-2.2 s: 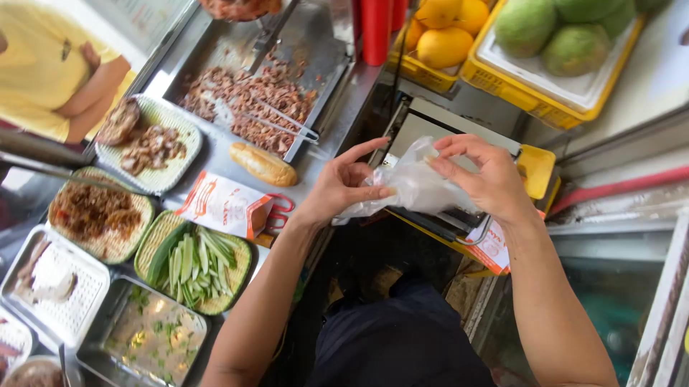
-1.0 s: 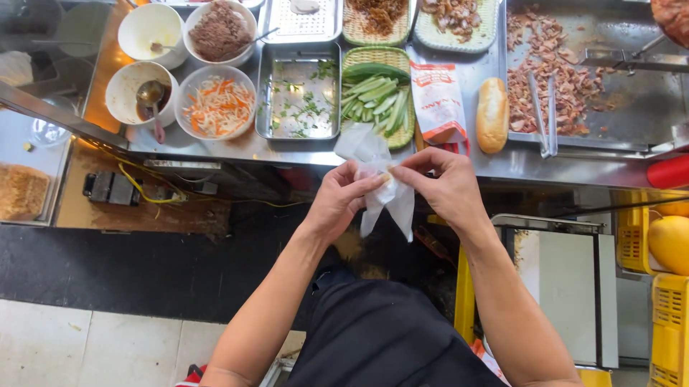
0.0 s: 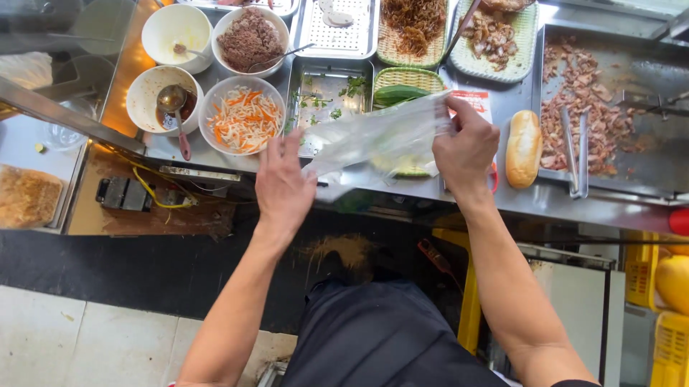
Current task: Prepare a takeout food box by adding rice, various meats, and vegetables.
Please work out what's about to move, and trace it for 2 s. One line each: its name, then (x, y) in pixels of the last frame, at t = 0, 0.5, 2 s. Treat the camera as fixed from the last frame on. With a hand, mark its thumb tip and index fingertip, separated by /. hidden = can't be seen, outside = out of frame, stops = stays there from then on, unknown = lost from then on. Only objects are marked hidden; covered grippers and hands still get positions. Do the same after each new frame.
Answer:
clear plastic bag: (377, 140) (365, 182) outside
sandwich in white and orange paper wrapper: (475, 108) (471, 128) outside
left hand: (308, 166)/(304, 123) (329, 171)/(322, 170) outside
right hand: (435, 117)/(440, 101) (475, 154)/(504, 176) outside

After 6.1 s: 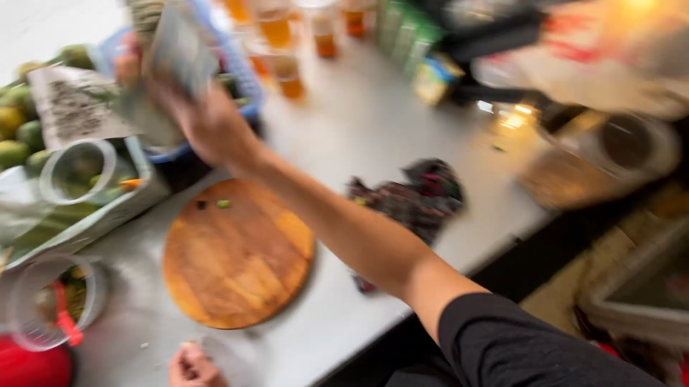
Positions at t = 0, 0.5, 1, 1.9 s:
bluish banknote: (180, 52) outside (550, 132) hidden
metal cash drawer: hidden hidden (561, 112) (569, 130)
left hand: (190, 347)/(189, 346) (358, 312)/(350, 297) (482, 199)/(451, 189) (481, 194)/(452, 186)
right hand: (157, 90)/(148, 74) outside/(675, 149) (555, 128)/(543, 125) (550, 139)/(554, 127)

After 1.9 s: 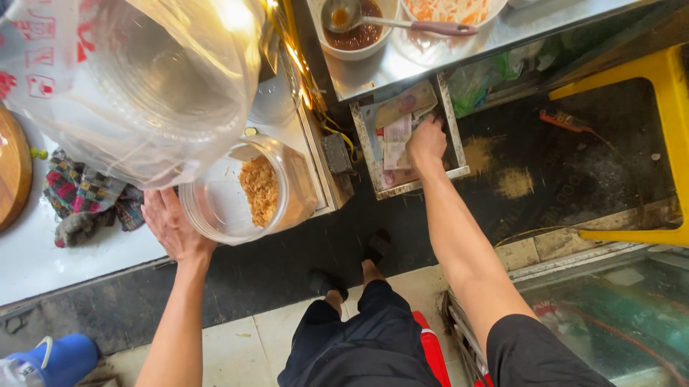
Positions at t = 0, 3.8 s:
metal cash drawer: (409, 134) outside
left hand: (207, 189)/(165, 171) outside
right hand: (416, 135)/(428, 121) outside

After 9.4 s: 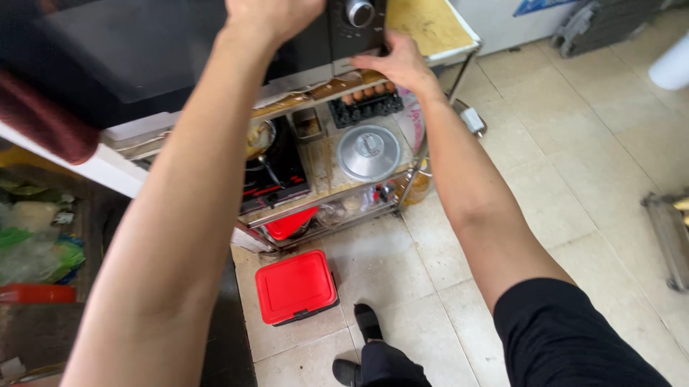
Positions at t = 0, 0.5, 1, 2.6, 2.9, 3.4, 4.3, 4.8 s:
white foam takeout box with yellow rice: hidden hidden hidden (258, 305) outside outside outside outside
right hand: (355, 62)/(367, 50) (353, 63)/(362, 43) (360, 60)/(372, 29) (278, 293)/(271, 284) (3, 363)/(8, 348) outside outside outside

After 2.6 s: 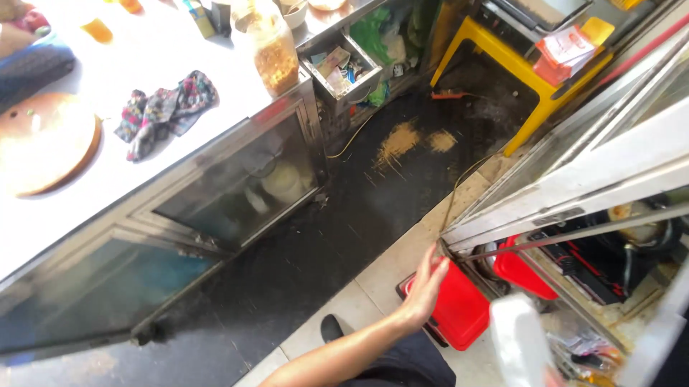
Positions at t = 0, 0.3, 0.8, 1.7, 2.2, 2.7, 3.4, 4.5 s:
white foam takeout box with yellow rice: (522, 342) (410, 175) (356, 15) outside outside outside outside outside
left hand: (447, 263)/(436, 241) (386, 169)/(413, 166) (340, 11)/(356, 2) outside outside outside outside outside
right hand: (565, 372)/(556, 353) (445, 189)/(439, 177) (407, 26)/(398, 19) outside outside outside outside outside

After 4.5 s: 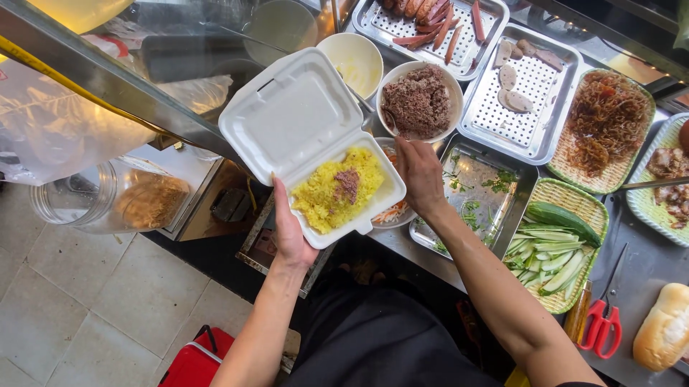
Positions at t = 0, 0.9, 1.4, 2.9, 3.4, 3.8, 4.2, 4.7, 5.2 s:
white foam takeout box with yellow rice: (315, 151) (342, 95) (338, 113) (315, 168) (314, 154) (311, 150) (343, 114) (353, 94) (349, 88)
long metal spoon: (396, 134) (427, 188) (435, 195) (403, 135) (426, 140) (422, 140) (386, 180) (428, 164) (477, 153)
left hand: (274, 179)/(312, 157) (296, 125)/(338, 107) (307, 161)/(322, 137) (269, 202)/(305, 175) (272, 187)/(306, 163) (271, 186)/(303, 161) (298, 148)/(335, 126) (302, 128)/(342, 103) (299, 130)/(338, 104)
right hand: (396, 151)/(397, 141) (455, 230)/(447, 220) (471, 196)/(453, 188) (406, 156)/(407, 145) (450, 145)/(440, 142) (456, 147)/(443, 144) (433, 212)/(423, 205) (466, 211)/(455, 190) (524, 209)/(508, 185)

